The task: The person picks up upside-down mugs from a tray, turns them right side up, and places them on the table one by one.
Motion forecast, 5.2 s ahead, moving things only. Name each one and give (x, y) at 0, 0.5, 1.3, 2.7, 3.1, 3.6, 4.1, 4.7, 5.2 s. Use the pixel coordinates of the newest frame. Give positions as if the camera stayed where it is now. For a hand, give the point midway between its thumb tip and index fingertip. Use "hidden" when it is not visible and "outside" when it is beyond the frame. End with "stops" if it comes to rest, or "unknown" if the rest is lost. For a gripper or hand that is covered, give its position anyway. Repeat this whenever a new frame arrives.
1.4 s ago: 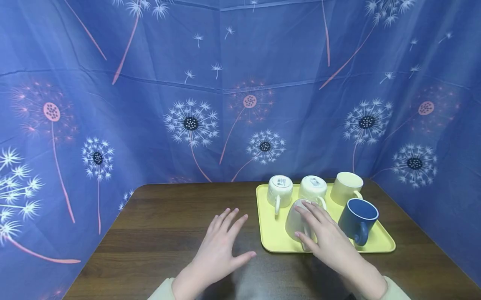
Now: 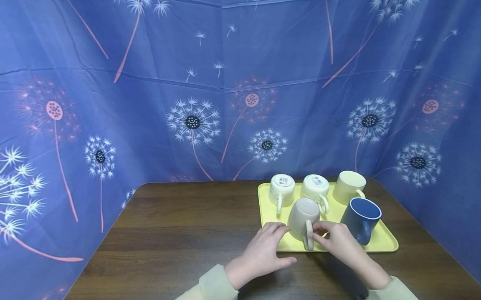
gray-beige mug: (304, 220) (303, 220) (300, 215) (287, 203) (283, 206) (276, 218) (278, 231) stops
left hand: (299, 246) (299, 247) (299, 245) (294, 234) (285, 231) (274, 221) (274, 225) (273, 228) (273, 221)
right hand: (315, 235) (313, 235) (310, 227) (295, 216) (292, 216) (295, 212) (292, 220) (289, 231) (288, 230)

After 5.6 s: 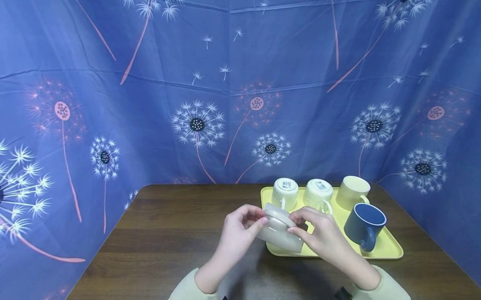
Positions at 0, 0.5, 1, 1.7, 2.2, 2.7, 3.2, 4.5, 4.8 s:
gray-beige mug: (281, 229) (280, 223) (278, 216) (272, 213) (268, 210) (257, 208) (244, 201) (235, 191) (234, 188)
left hand: (272, 219) (276, 219) (277, 208) (275, 213) (272, 216) (262, 211) (249, 208) (239, 198) (239, 195)
right hand: (295, 230) (291, 229) (289, 228) (280, 233) (279, 234) (294, 228) (321, 223) (395, 231) (396, 238)

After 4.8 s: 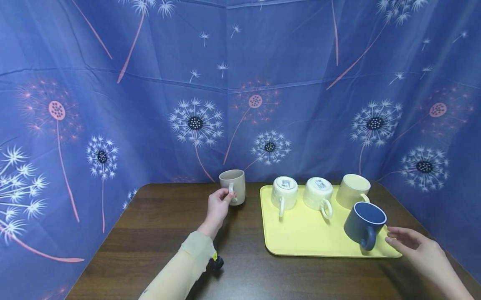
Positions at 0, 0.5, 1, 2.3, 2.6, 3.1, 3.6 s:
left hand: (238, 194) (241, 194) (244, 195) (243, 202) (243, 202) (239, 206) (241, 211)
right hand: (396, 237) (393, 243) (384, 246) (378, 242) (378, 242) (377, 241) (377, 238)

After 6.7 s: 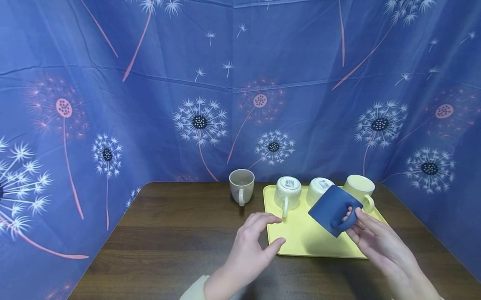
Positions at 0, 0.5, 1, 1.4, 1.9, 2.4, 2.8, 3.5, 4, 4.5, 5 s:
dark blue mug: (334, 211) (320, 213) (310, 214) (306, 214) (303, 215) (299, 218) (295, 221) (291, 230) (289, 239) (285, 250) (281, 254)
left hand: (288, 233) (303, 235) (312, 237) (314, 237) (311, 235) (305, 237) (299, 235) (290, 232) (288, 239) (284, 244) (279, 247)
right hand: (362, 211) (344, 213) (332, 215) (326, 217) (324, 216) (315, 222) (312, 229) (317, 230) (307, 235) (299, 247) (294, 251)

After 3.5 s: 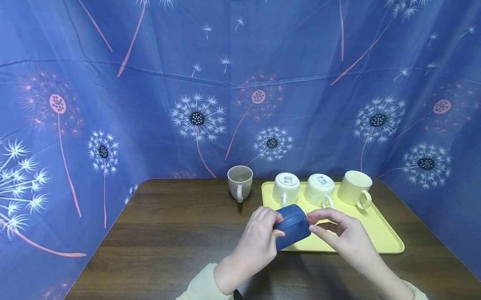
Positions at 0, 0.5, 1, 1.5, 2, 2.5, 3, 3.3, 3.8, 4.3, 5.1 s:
dark blue mug: (289, 227) (288, 236) (283, 246) (279, 251) (277, 255) (277, 252) (277, 240) (281, 232) (282, 224) (279, 223) (277, 221)
left hand: (289, 229) (287, 236) (282, 241) (277, 244) (275, 244) (275, 237) (272, 226) (273, 224) (277, 222) stops
right hand: (315, 226) (306, 231) (297, 244) (292, 247) (290, 253) (291, 249) (292, 242) (293, 239) (291, 237) (287, 240) (282, 245)

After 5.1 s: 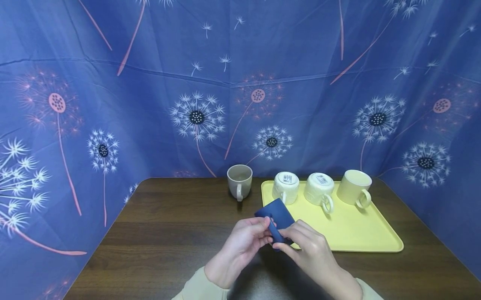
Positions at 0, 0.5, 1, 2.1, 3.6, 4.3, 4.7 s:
dark blue mug: (276, 220) (270, 217) (261, 212) (227, 200) (205, 186) (205, 183) (208, 182)
left hand: (278, 223) (273, 222) (262, 221) (231, 215) (207, 197) (208, 191) (210, 192)
right hand: (281, 244) (283, 239) (292, 221) (297, 202) (290, 203) (287, 205) (287, 206)

